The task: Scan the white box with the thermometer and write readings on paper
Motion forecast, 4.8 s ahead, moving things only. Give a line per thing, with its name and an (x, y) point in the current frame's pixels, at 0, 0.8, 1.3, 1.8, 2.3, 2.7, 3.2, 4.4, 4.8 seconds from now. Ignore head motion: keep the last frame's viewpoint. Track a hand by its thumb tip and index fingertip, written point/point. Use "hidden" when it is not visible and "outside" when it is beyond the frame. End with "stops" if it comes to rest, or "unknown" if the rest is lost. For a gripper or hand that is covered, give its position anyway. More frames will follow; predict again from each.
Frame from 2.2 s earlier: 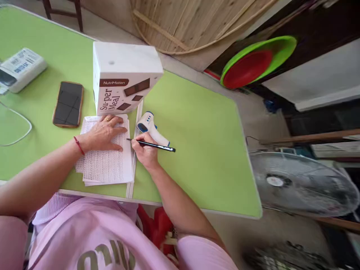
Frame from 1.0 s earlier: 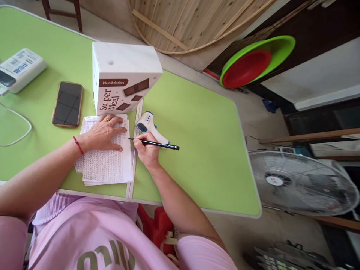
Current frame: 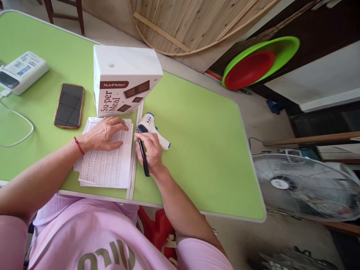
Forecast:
white Super Meal box: (124, 81) (123, 82) (132, 92) (134, 95) (136, 95) (135, 96) (135, 96) (137, 94) (126, 80)
white and blue infrared thermometer: (153, 129) (153, 129) (154, 132) (155, 139) (141, 140) (140, 139) (140, 139) (141, 140) (148, 128)
black pen: (143, 156) (137, 173) stops
left hand: (119, 140)/(126, 131) (114, 114)/(98, 83) (115, 113)/(106, 97) (119, 115)/(111, 99) (121, 117)/(115, 101) (121, 118)/(115, 103) (121, 118)/(115, 103) (122, 118)/(115, 102) (114, 113)/(101, 82)
right hand: (137, 140)/(131, 136) (142, 138)/(135, 129) (151, 137)/(155, 124) (146, 146)/(138, 141) (130, 148)/(129, 147) (128, 147)/(128, 149) (128, 147)/(129, 149) (130, 147)/(130, 148) (137, 139)/(142, 129)

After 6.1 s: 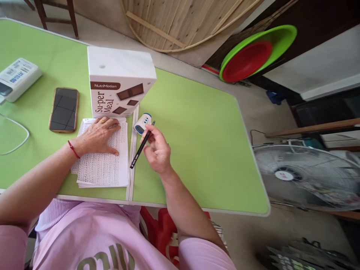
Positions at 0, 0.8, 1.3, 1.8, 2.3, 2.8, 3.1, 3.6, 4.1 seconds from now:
black pen: (141, 149) (151, 149) (149, 152) (148, 151) (149, 151) stops
right hand: (141, 142)/(140, 130) (127, 145)/(127, 145) (127, 144)/(130, 149) stops

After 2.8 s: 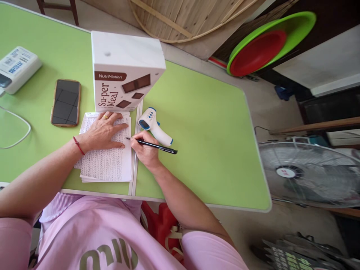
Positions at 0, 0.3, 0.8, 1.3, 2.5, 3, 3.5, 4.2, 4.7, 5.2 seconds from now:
white Super Meal box: (125, 72) (125, 72) (125, 72) (125, 72) (125, 72) (125, 72) (125, 72) (125, 72) (125, 72) (117, 75)
white and blue infrared thermometer: (154, 126) (154, 126) (154, 126) (154, 126) (154, 126) (154, 126) (154, 126) (154, 126) (154, 126) (147, 121)
black pen: (152, 146) (151, 145) (152, 146) (154, 145) (154, 145) (154, 145) (155, 145) (161, 145) (139, 149) (142, 166)
left hand: (123, 145)/(127, 127) (123, 145)/(126, 127) (123, 145)/(126, 128) (123, 144)/(126, 127) (122, 144)/(126, 127) (122, 144)/(126, 127) (122, 145)/(127, 127) (122, 144)/(126, 127) (125, 132)/(123, 123) (108, 102)/(91, 76)
right hand: (129, 137)/(133, 143) (129, 137)/(132, 143) (129, 138)/(132, 144) (131, 138)/(134, 143) (132, 137)/(135, 142) (132, 138)/(136, 143) (132, 137)/(135, 143) (136, 135)/(138, 141) (139, 136)/(128, 132) (149, 130)/(154, 117)

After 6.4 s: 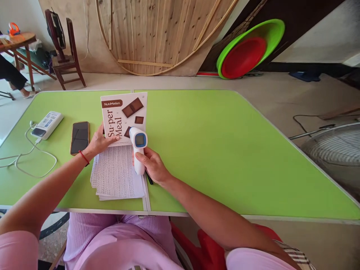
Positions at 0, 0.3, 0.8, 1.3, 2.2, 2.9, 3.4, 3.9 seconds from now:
white Super Meal box: (124, 119) (124, 118) (126, 115) (125, 111) (130, 113) (130, 114) (131, 115) (135, 116)
white and blue infrared thermometer: (139, 148) (139, 146) (139, 146) (142, 145) (139, 147) (140, 148) (167, 140) (170, 149)
left hand: (123, 137)/(114, 129) (120, 136)/(114, 130) (121, 140)/(114, 130) (119, 134)/(116, 126) (126, 139)/(120, 126) (125, 138)/(119, 122) (126, 140)/(120, 122) (128, 143)/(122, 124)
right hand: (134, 152)/(134, 154) (133, 152)/(135, 156) (130, 156)/(132, 157) (127, 156)/(132, 152) (133, 155)/(136, 158) (133, 155)/(139, 153) (170, 151)/(169, 142) (152, 152)/(156, 153)

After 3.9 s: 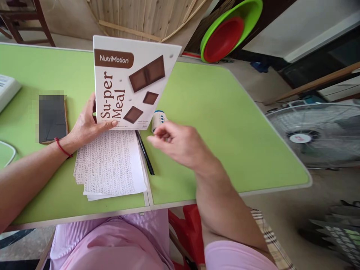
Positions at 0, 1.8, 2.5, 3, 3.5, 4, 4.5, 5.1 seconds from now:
white Super Meal box: (132, 83) (149, 92) (151, 91) (150, 91) (151, 91) (149, 91) stops
black pen: (145, 153) (174, 149) stops
left hand: (120, 124)/(110, 99) (128, 135)/(114, 110) (125, 139)/(113, 111) (118, 136)/(116, 112) (119, 135)/(117, 108) (120, 135)/(118, 107) stops
right hand: (147, 136)/(151, 137) (137, 143)/(141, 146) (137, 145)/(140, 148) (139, 144)/(142, 147) (140, 145)/(142, 149) (144, 143)/(145, 147) (141, 145)/(144, 148) (141, 145)/(145, 148)

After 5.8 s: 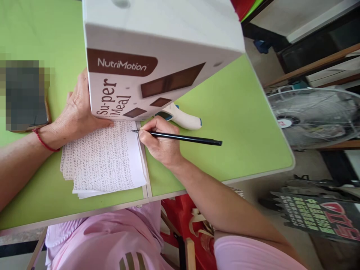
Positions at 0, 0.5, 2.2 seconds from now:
white Super Meal box: (151, 59) (152, 59) (132, 84)
white and blue infrared thermometer: (178, 116) (178, 116) (200, 92)
black pen: (178, 137) (179, 137) (122, 155)
left hand: (113, 120)/(111, 85) (110, 122)/(111, 84) (115, 119)/(102, 87)
right hand: (139, 132)/(143, 136) (141, 132)/(144, 136) (177, 115)/(183, 103)

